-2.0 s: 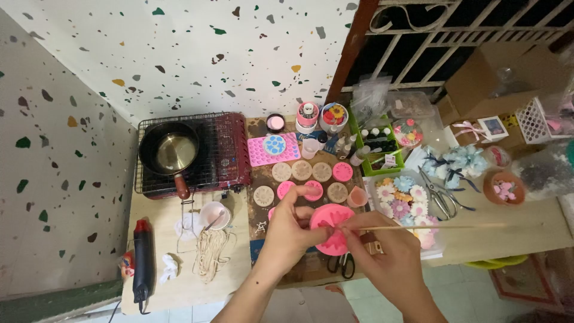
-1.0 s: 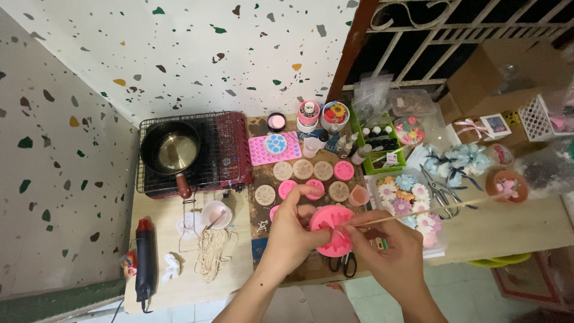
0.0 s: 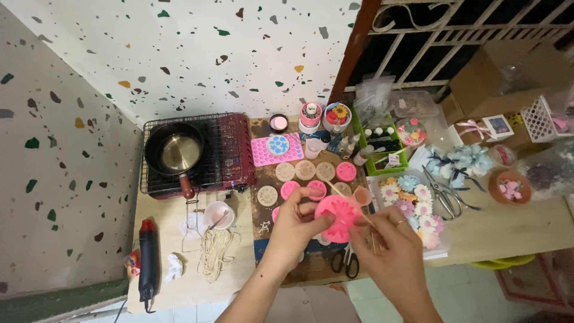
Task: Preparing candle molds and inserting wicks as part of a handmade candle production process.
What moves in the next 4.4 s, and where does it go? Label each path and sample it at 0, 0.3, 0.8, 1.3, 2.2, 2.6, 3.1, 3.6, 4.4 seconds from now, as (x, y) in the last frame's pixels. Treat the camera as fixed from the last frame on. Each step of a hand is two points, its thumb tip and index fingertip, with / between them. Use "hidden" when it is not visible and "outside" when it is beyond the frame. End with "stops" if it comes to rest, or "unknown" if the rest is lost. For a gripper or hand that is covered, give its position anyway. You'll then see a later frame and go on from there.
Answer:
round pink silicone flower mold: (338, 218) (343, 214) (338, 215) (315, 217) (263, 171) (267, 178) stops
round beige silicone flower mold: (285, 171) (285, 171) (285, 171) (285, 171) (285, 171) (285, 168) (284, 167) (253, 200) (225, 229)
long wooden skewer: (348, 202) (348, 189) (369, 197) (330, 190) (276, 167) (279, 166) (291, 160) (292, 202) (245, 213)
left hand: (331, 219)/(322, 196) (336, 219)/(327, 196) (328, 214)/(325, 200) (306, 215)/(306, 208) (238, 233)/(247, 231) (237, 228)/(246, 225) (249, 227)/(256, 225) (245, 200)/(250, 198) (210, 231)/(217, 226)
right hand: (354, 235)/(357, 220) (350, 223)/(356, 212) (357, 215)/(359, 207) (323, 213)/(328, 203) (270, 172)/(276, 174) (273, 176)/(280, 178) (291, 165)/(291, 156) (291, 206)/(288, 204) (267, 227)/(265, 219)

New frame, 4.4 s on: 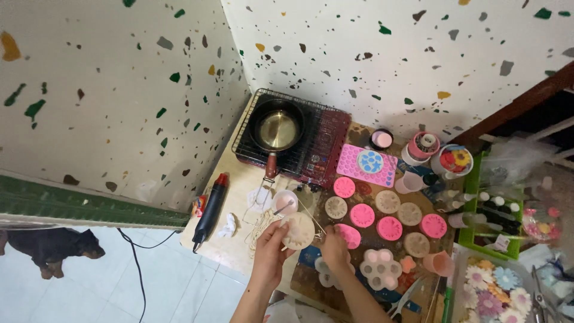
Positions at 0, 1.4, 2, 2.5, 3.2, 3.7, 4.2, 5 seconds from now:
round beige silicone flower mold: (298, 231) (372, 245) (455, 306) (471, 319) outside outside outside (411, 279)
long wooden skewer: (309, 214) hidden (502, 287) outside outside outside outside (443, 261)
short white wick piece: hidden hidden (454, 310) (467, 314) outside outside hidden hidden
left hand: (284, 225)/(290, 222) (357, 234)/(366, 228) (446, 300)/(451, 283) (458, 313)/(460, 286) outside/(485, 305) outside/(476, 299) (462, 318)/(458, 291) (393, 270)/(389, 258)
right hand: (324, 239)/(326, 231) (380, 243)/(381, 238) (466, 318)/(495, 310) outside outside outside outside (418, 285)/(431, 279)

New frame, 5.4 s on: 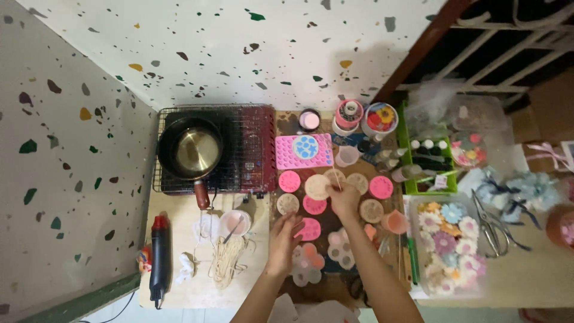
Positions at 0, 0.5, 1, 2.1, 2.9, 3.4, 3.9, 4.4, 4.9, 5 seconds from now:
round beige silicone flower mold: (317, 187) (310, 173) stops
round beige silicone flower mold: (335, 178) (332, 177) (329, 176) (229, 246) (313, 246) (344, 215) (363, 276) (364, 267) (362, 262) (365, 259)
long wooden skewer: (336, 175) (318, 165) (331, 165) (265, 228) (333, 227) (434, 227) (411, 234) (378, 248) (374, 235) (383, 242)
short white wick piece: hidden hidden hidden hidden hidden hidden (373, 280) (384, 273) (383, 269) hidden
left hand: (291, 217)/(292, 212) (268, 225)/(275, 223) (264, 223)/(272, 219) (231, 244)/(222, 230) (306, 252)/(308, 228) (335, 221)/(328, 215) (345, 274)/(352, 257) (355, 284)/(357, 264) (363, 286)/(357, 258) (356, 272)/(356, 249)
right hand: (327, 186)/(332, 183) (315, 168)/(320, 164) (330, 171)/(333, 162) (277, 246)/(280, 241) (344, 265)/(342, 260) (390, 266)/(400, 253) (376, 280)/(408, 272) (371, 269)/(410, 270) (372, 265)/(403, 272) (372, 268)/(405, 271)

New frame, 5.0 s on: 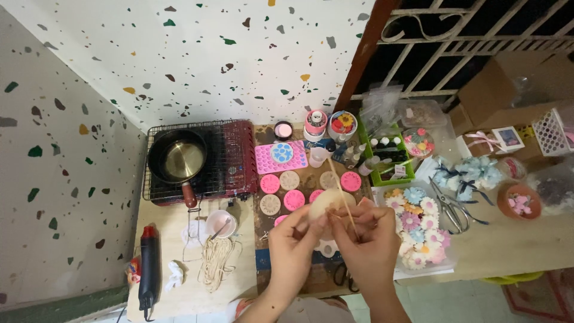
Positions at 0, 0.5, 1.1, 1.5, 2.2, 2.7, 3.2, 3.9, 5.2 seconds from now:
round beige silicone flower mold: (329, 209) (323, 206) (310, 182) (308, 175) stops
round beige silicone flower mold: (329, 180) (329, 180) (329, 180) (329, 180) (329, 180) (329, 180) (329, 180) (328, 174) (345, 207)
long wooden skewer: (343, 196) (371, 182) (322, 167) (314, 167) (319, 183) (328, 222) (318, 219) (377, 262) (346, 191)
left hand: (324, 220)/(323, 205) (305, 203)/(314, 200) (278, 198)/(281, 197) (258, 196)/(267, 196) (255, 238)/(252, 237) (259, 239)/(252, 236) (303, 235)/(304, 238) (326, 176)/(323, 163) (335, 212)/(336, 202)
right hand: (337, 218)/(362, 214) (349, 203)/(360, 196) (317, 184)/(326, 185) (312, 172)/(319, 172) (320, 199)/(324, 196) (326, 235)/(328, 231) (309, 234)/(306, 235) (360, 275)/(361, 273) (357, 216)/(364, 209)

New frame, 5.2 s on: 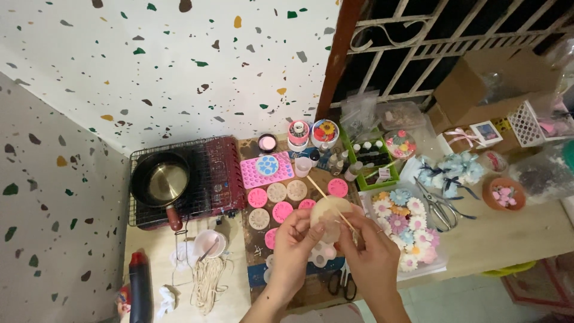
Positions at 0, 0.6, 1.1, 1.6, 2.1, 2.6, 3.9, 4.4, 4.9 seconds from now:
round beige silicone flower mold: (330, 218) (333, 220) (333, 231) (340, 242) (344, 252) (345, 249) (344, 235) (321, 190) (316, 184)
long wooden skewer: (330, 202) (329, 204) (336, 206) (439, 230) (427, 231) (429, 240) hidden (337, 171) (325, 166)
short white wick piece: hidden hidden hidden (349, 246) (356, 259) (359, 253) hidden hidden hidden
left hand: (320, 224)/(321, 213) (328, 230)/(324, 218) (332, 237)/(324, 222) (337, 241)/(328, 221) (342, 255)/(335, 224) (341, 252)/(333, 221) (331, 236)/(330, 227) (287, 216)/(288, 210) (259, 228)/(262, 225)
right hand: (343, 226)/(349, 219) (346, 232)/(354, 225) (344, 240)/(348, 232) (404, 241)/(380, 243) (383, 241)/(381, 238) (375, 241)/(375, 237) (350, 236)/(360, 233) (328, 191)/(332, 191) (320, 181)/(327, 185)

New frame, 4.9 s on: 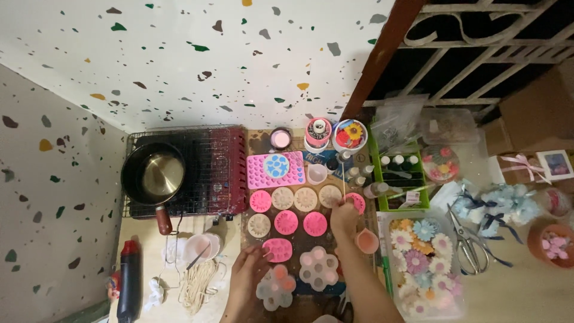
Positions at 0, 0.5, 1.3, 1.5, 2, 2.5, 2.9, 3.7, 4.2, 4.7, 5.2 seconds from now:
round pink silicone flower mold: (355, 203) (355, 203) (355, 203) (355, 203) (355, 203) (355, 203) (355, 203) (366, 209) (370, 294) (361, 315) (365, 312)
long wooden skewer: (343, 182) (334, 235) (330, 273) (320, 274) (304, 271) (313, 263) (377, 280) (433, 288) (431, 318) outside outside
short white wick piece: hidden hidden hidden (251, 262) (248, 266) (297, 270) hidden hidden hidden hidden hidden
left hand: (254, 252)/(259, 246) (238, 264)/(237, 264) (250, 260)/(246, 257) (250, 263)/(246, 262) (249, 266)/(245, 261) (296, 273)/(288, 258) (347, 220)/(349, 206) (364, 212)/(362, 203) (359, 305)/(365, 283) outside/(359, 290) outside/(348, 283)
right hand: (334, 199)/(342, 204) (328, 254)/(332, 251) (326, 295)/(330, 295) (318, 294)/(320, 293) (305, 293)/(309, 292) (301, 278)/(298, 271) (384, 298)/(383, 293) (403, 301)/(404, 292) (397, 322)/(432, 313) outside outside

